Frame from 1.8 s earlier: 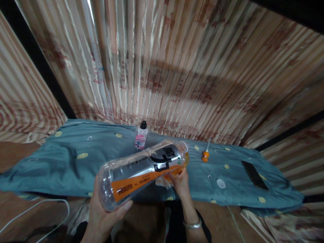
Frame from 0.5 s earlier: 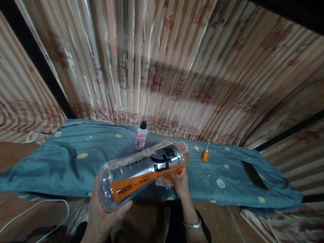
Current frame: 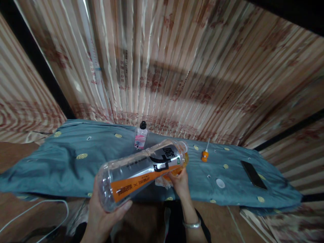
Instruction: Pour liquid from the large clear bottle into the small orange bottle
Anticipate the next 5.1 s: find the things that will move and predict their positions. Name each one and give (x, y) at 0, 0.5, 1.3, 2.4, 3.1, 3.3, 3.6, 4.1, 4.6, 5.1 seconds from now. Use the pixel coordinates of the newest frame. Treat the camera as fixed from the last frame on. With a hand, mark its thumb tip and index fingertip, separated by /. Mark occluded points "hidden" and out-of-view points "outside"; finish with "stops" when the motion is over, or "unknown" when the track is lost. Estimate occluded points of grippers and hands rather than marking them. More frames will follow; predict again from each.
large clear bottle with orange label: (140, 173) (140, 173) (142, 172) hidden (147, 171) (147, 172) (146, 171) (145, 175) (138, 177) (139, 177)
left hand: (131, 191)/(116, 173) (132, 191)/(114, 168) (132, 192)/(114, 166) unknown
right hand: (166, 169)/(174, 163) (166, 169)/(174, 163) (166, 168)/(174, 162) (166, 170)/(175, 163) (171, 168)/(179, 148) (171, 168)/(177, 152) (171, 168)/(176, 152) unknown

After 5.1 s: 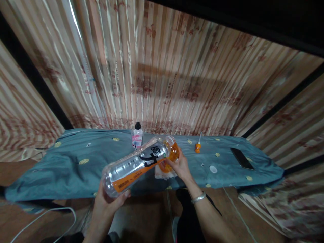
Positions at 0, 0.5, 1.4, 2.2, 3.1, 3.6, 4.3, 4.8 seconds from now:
left hand: (131, 186)/(118, 177) (130, 185)/(118, 181) (130, 185)/(113, 170) (131, 185)/(109, 167) (131, 184)/(108, 166) stops

